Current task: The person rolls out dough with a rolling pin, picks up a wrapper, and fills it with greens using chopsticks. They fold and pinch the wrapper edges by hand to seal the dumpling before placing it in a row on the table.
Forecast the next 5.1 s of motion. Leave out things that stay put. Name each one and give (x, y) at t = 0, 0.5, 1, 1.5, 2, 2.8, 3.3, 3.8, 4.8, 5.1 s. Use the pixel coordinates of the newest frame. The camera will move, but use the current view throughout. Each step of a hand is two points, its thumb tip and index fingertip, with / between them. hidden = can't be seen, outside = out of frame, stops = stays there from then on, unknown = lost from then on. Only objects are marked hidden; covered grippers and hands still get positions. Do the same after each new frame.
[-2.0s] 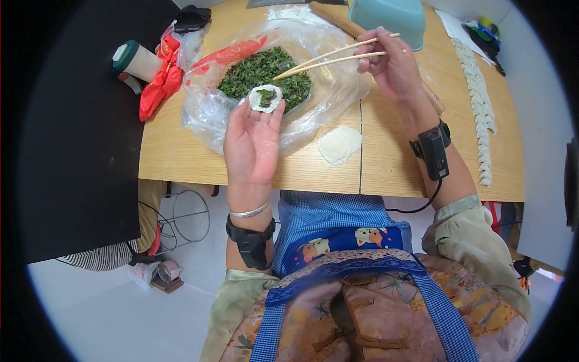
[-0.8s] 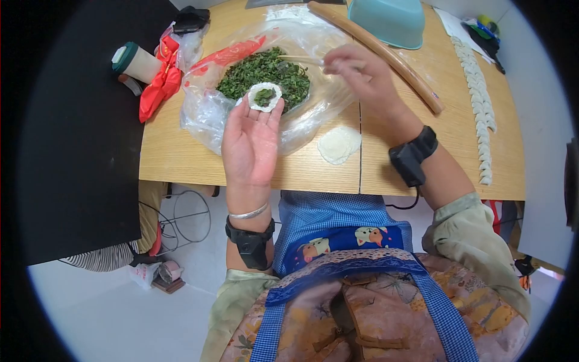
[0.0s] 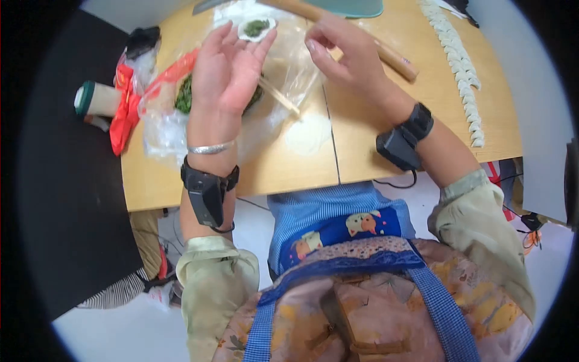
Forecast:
dumpling wrapper with green filling: (256, 29) (291, 45) (291, 42) (285, 43) (288, 44) (294, 45) (300, 51) (302, 58) (299, 53) (297, 53)
left hand: (227, 23)/(249, 17) (258, 34)/(287, 35) (251, 31)/(286, 32) (249, 30)/(282, 32) unknown
right hand: (310, 47)/(313, 43) (323, 60)/(323, 46) (321, 66)/(321, 50) (323, 60)/(322, 49) (323, 59)/(323, 51) (315, 59)/(314, 47) (316, 56)/(319, 46) (314, 61)/(318, 52) (316, 59)/(321, 47) (314, 64)/(319, 55)

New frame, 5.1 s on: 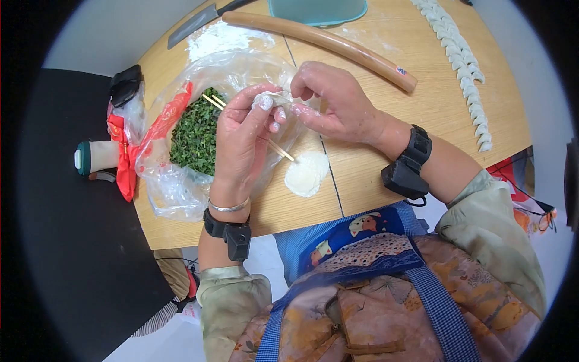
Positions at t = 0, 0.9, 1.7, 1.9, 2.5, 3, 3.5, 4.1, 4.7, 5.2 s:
dumpling wrapper with green filling: (275, 100) (273, 102) (274, 104) (274, 105) (275, 105) (274, 104) (277, 107) (283, 104) (285, 93) (297, 91)
left hand: (265, 96)/(277, 86) (271, 99)/(280, 89) (277, 102)/(275, 89) (279, 104)/(276, 92) (278, 103)/(276, 93) (277, 102)/(275, 93) (282, 104)/(280, 94) (276, 104)/(278, 98) (283, 106)/(267, 81) (283, 109)/(276, 106)
right hand: (296, 108)/(300, 95) (292, 112)/(300, 103) (294, 111)/(303, 105) (293, 112)/(304, 105) (296, 105)/(297, 99) (297, 104)/(293, 95) (293, 107)/(292, 95) (294, 113)/(286, 91) (291, 100)/(282, 93) (297, 97)/(289, 88)

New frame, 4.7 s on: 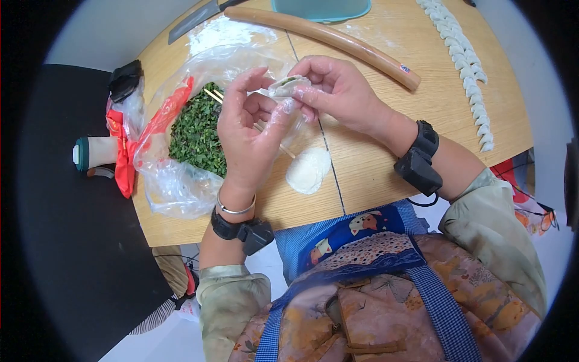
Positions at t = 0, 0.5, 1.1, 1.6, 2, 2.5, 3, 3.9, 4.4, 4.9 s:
dumpling wrapper with green filling: (288, 88) (300, 86) (301, 87) (302, 91) (297, 92) (296, 94) (295, 94) (291, 95) (286, 95) (287, 99)
left hand: (285, 101)/(270, 75) (286, 105)/(279, 101) (290, 111)/(281, 107) (283, 103)/(278, 95) (279, 102)/(275, 99) (283, 104)/(277, 92) (279, 102)/(274, 93) (275, 99)/(274, 90) (275, 99)/(274, 90) (280, 101)/(278, 94)
right hand: (294, 95)/(285, 88) (300, 92)/(292, 83) (299, 92)/(291, 84) (296, 99)/(289, 90) (296, 96)/(287, 85) (296, 98)/(289, 89) (297, 96)/(291, 90) (300, 105)/(289, 87) (298, 102)/(295, 88) (299, 100)/(295, 89)

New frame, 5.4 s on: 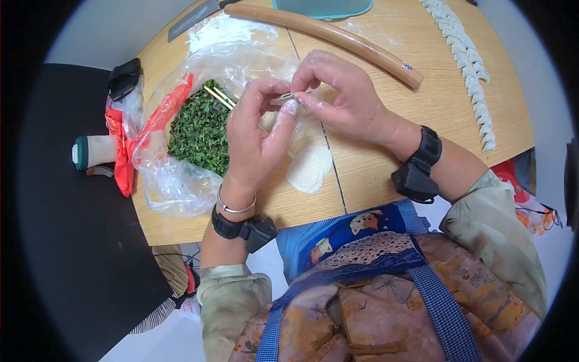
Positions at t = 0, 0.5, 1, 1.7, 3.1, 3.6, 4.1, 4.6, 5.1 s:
dumpling wrapper with green filling: (284, 99) (286, 102) (286, 101) (279, 94) (278, 90) (290, 99) (291, 99) (295, 99) (294, 89)
left hand: (288, 103)/(284, 88) (287, 105)/(286, 93) (291, 102)/(286, 88) (261, 89)/(259, 81) (261, 88)/(259, 82) (275, 95)/(272, 86) (277, 98)/(276, 88) (280, 98)/(279, 88) (278, 99)/(272, 89)
right hand: (302, 98)/(301, 89) (301, 101)/(303, 92) (302, 98)/(303, 90) (296, 118)/(310, 96) (300, 94)/(303, 90) (298, 118)/(316, 100) (300, 108)/(305, 104) (306, 94)/(304, 102) (292, 110)/(282, 87)

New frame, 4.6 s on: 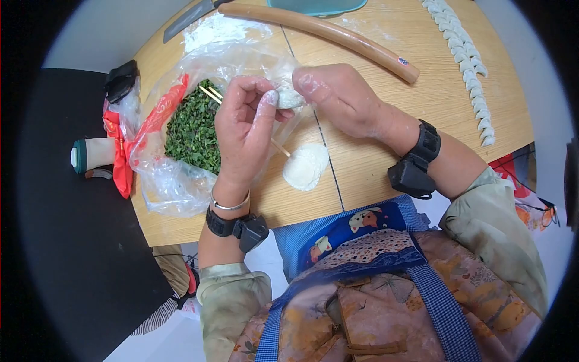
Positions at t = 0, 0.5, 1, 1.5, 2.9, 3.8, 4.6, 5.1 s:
dumpling wrapper with green filling: (289, 96) (287, 86) (287, 95) (290, 101) (286, 118) (290, 112) (291, 107) (291, 100)
left hand: (273, 96)/(272, 86) (271, 97)/(265, 87) (268, 98)/(267, 100) (270, 96)/(275, 113) (266, 97)/(268, 125) (271, 95)/(270, 116) (276, 97)/(277, 111) (277, 97)/(275, 115)
right hand: (299, 91)/(297, 99) (286, 107)/(276, 85) (289, 104)/(282, 92) (286, 112)/(281, 102) (285, 125)/(283, 120) (284, 115)/(283, 115) (284, 102)/(282, 105) (288, 91)/(286, 92)

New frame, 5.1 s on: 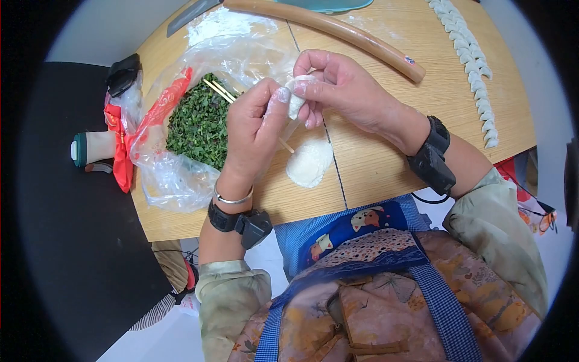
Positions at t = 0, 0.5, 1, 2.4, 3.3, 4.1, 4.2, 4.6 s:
dumpling wrapper with green filling: (298, 95) (293, 93) (292, 95) (292, 93) (287, 86) (285, 85) (282, 86) (288, 86)
left hand: (284, 92)/(281, 110) (279, 88)/(277, 110) (266, 86)/(272, 112) (278, 86)/(277, 87) (268, 82)/(268, 82) (283, 93)/(278, 72) stops
right hand: (295, 85)/(293, 87) (295, 84)/(293, 86) (293, 89)/(292, 89) (293, 94)/(294, 90) (299, 77)/(296, 81) (301, 81)/(296, 75) (300, 86)/(294, 78) (301, 96)/(290, 75)

